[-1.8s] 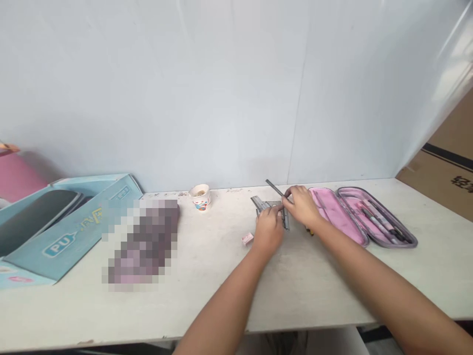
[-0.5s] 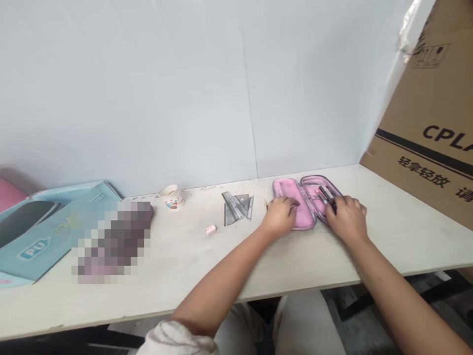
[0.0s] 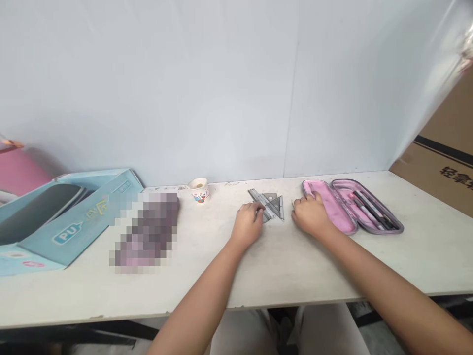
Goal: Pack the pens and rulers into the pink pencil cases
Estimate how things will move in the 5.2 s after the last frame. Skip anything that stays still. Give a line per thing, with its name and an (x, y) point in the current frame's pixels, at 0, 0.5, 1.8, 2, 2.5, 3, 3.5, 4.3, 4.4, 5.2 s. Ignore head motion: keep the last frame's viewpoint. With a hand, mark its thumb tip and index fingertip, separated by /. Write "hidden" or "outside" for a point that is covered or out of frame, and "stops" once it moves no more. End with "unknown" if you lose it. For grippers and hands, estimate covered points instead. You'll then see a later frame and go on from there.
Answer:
small pink pencil sharpener: (252, 215) (262, 206) (256, 203) (260, 205) (265, 210) (275, 216) (274, 210) (280, 214) (277, 210) (266, 209)
yellow patterned pencil: (286, 207) (276, 208) (277, 208) (276, 208) (278, 211) (285, 218) (284, 212) (289, 215) (286, 212) (280, 211)
left hand: (262, 211)/(265, 210) (267, 209)/(268, 202) (255, 199)/(255, 202) (260, 201)/(257, 204) (274, 211)/(271, 210) (279, 221)/(282, 217) (281, 214)/(279, 213) (286, 219)/(284, 216) (285, 212)/(281, 211) (276, 211)/(271, 211)
right hand: (294, 209)/(297, 208) (279, 211)/(279, 211) (284, 211)/(281, 210) (283, 212)/(280, 211) (285, 213)/(281, 213) (280, 216)/(288, 227) (286, 215)/(288, 225) (283, 213)/(291, 224) (284, 210)/(289, 222) (274, 212)/(277, 224)

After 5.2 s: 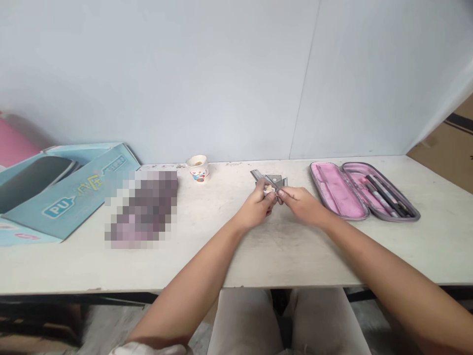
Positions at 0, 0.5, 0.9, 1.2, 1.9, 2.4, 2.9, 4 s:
small pink pencil sharpener: (269, 190) (262, 183) (264, 183) (263, 182) (325, 173) (368, 167) (316, 176) (180, 158)
yellow patterned pencil: (284, 193) (284, 187) (283, 186) (285, 185) (334, 177) (368, 172) hidden hidden
left hand: (280, 192)/(274, 193) (269, 181)/(265, 183) (271, 182)/(269, 184) (269, 181)/(269, 183) (334, 172)/(326, 175) (383, 170)/(370, 172) (322, 180)/(320, 179) (184, 169)/(186, 167)
right hand: (278, 194)/(280, 207) (287, 191)/(285, 190) (286, 193)/(283, 185) (287, 192)/(279, 177) (342, 181)/(334, 168) (384, 179)/(378, 163) (348, 175)/(348, 174) (201, 181)/(202, 180)

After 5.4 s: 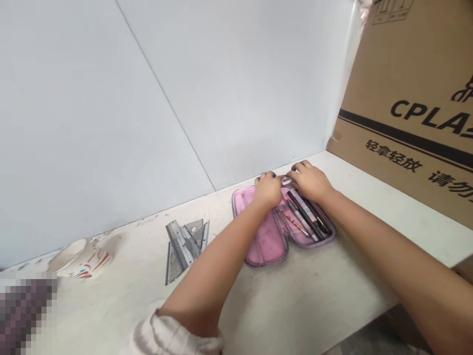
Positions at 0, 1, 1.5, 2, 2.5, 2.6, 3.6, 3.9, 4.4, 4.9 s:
small pink pencil sharpener: (285, 181) (283, 197) stops
dark red pencil: hidden (182, 265) (261, 232) (313, 209) hidden hidden (314, 226) stops
clear straight ruler: (180, 246) (180, 246) (180, 246) (180, 246) (180, 246) (180, 246) (170, 266) (163, 268) (154, 259) (145, 271)
large clear set square: (191, 243) (191, 243) (191, 243) (191, 243) hidden hidden (193, 256) (185, 262) (207, 238) (200, 249)
small clear set square: (198, 234) (198, 234) (198, 234) (198, 234) (198, 234) (197, 235) (185, 256) (179, 261) (174, 289) (174, 289)
left hand: (279, 186)/(283, 179) (186, 275)/(193, 276) (253, 256)/(259, 236) (310, 245)/(303, 226) (219, 269)/(225, 250) (199, 270)/(207, 253) (174, 290)/(174, 266) (164, 286)/(168, 268) (191, 262)/(200, 241) (187, 260)/(195, 248)
right hand: (292, 181)/(289, 179) (187, 282)/(193, 270) (266, 247)/(270, 237) (312, 216)/(316, 216) (305, 227)/(308, 223) (292, 232)/(295, 226) (205, 258)/(214, 248) (208, 256)/(215, 244) (222, 240)/(224, 236) (200, 253)/(208, 242)

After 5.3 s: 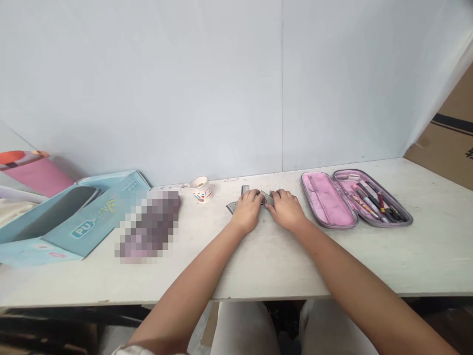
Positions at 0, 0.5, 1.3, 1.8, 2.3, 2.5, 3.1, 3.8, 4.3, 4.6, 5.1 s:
clear straight ruler: (245, 191) (245, 191) (245, 191) (243, 203) (239, 206) (240, 202) (297, 172) (324, 184) (321, 193) (321, 192) (322, 189)
large clear set square: (266, 198) (270, 184) (321, 192) (325, 197) (328, 203) stops
clear protractor: (232, 207) (232, 207) (232, 207) (232, 207) (232, 207) (232, 207) (232, 207) (232, 207) (232, 207) (243, 215) (238, 218)
left hand: (256, 208)/(265, 202) (264, 198)/(272, 185) (320, 206)/(327, 190) (242, 205)/(241, 194) (244, 218)/(241, 207) (247, 220)/(245, 207) (298, 211)/(297, 187) (332, 212)/(337, 196) (294, 210)/(300, 199) (233, 218)/(236, 214) (234, 226)/(237, 223)
right hand: (267, 204)/(271, 194) (278, 187)/(269, 184) (324, 193)/(322, 194) (296, 189)/(289, 189) (241, 193)/(242, 193) (243, 201)/(238, 193) (296, 184)/(292, 177) (331, 187)/(329, 185) (330, 195)/(328, 194) (296, 195)/(294, 197) (240, 201)/(240, 203)

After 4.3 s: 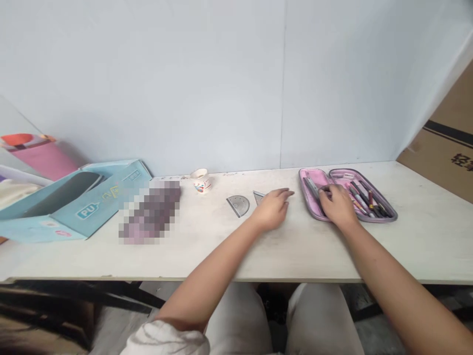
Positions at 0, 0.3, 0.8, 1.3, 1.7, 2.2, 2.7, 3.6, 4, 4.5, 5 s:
pink zippered pencil case: (347, 194) (347, 194) (347, 194) (347, 194) (347, 194) (347, 194) (347, 194) (347, 194) (347, 194) (326, 195) (294, 200)
small clear set square: (258, 198) (258, 198) (258, 198) (258, 198) (258, 198) (258, 198) (258, 195) (273, 186) (329, 195) (317, 200) hidden
clear protractor: (238, 205) (238, 206) (234, 209) (239, 200) (299, 179) (323, 191) (320, 192) (318, 194) (318, 194) (318, 194) hidden
left hand: (287, 203)/(293, 194) (230, 208)/(232, 205) (230, 216)/(233, 214) (236, 212)/(240, 200) (300, 198)/(302, 181) (320, 199)/(321, 185) (287, 204)/(286, 191) (265, 202)/(270, 191) (293, 202)/(302, 191) (299, 210)/(307, 204) (304, 230)/(298, 211)
right hand: (322, 192)/(320, 191) (289, 189)/(288, 191) (237, 193)/(237, 195) (249, 200)/(247, 190) (311, 186)/(310, 172) (328, 191)/(323, 183) (329, 192)/(325, 186) (282, 190)/(280, 178) (337, 191)/(333, 188) (369, 197)/(369, 195) (322, 177)/(315, 179)

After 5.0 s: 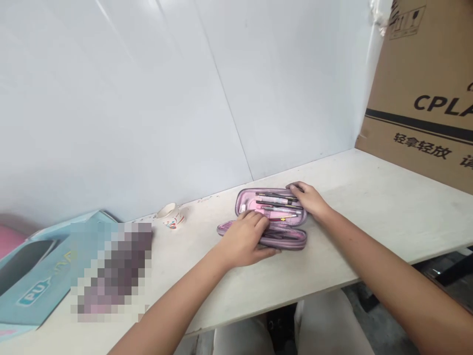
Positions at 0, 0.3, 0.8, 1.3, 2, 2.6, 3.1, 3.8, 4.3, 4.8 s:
pink zippered pencil case: (268, 218) (267, 210) (250, 203) (244, 209) (265, 227) (264, 229) (251, 235) (285, 233) (278, 215) (198, 248)
left hand: (278, 253)/(270, 231) (283, 221)/(276, 192) (246, 191)/(241, 192) (239, 195)/(235, 199) (292, 220)/(272, 212) (260, 214)/(261, 215) (201, 224)/(220, 222) (241, 187)/(265, 173) (269, 229)/(256, 213) (199, 258)/(190, 240)
right hand: (290, 186)/(286, 189) (295, 184)/(286, 191) (279, 205)/(277, 199) (267, 213)/(269, 215) (286, 199)/(292, 213) (268, 207)/(279, 207) (249, 228)/(258, 217) (294, 225)/(302, 185) (289, 234)/(289, 212) (204, 248)/(214, 235)

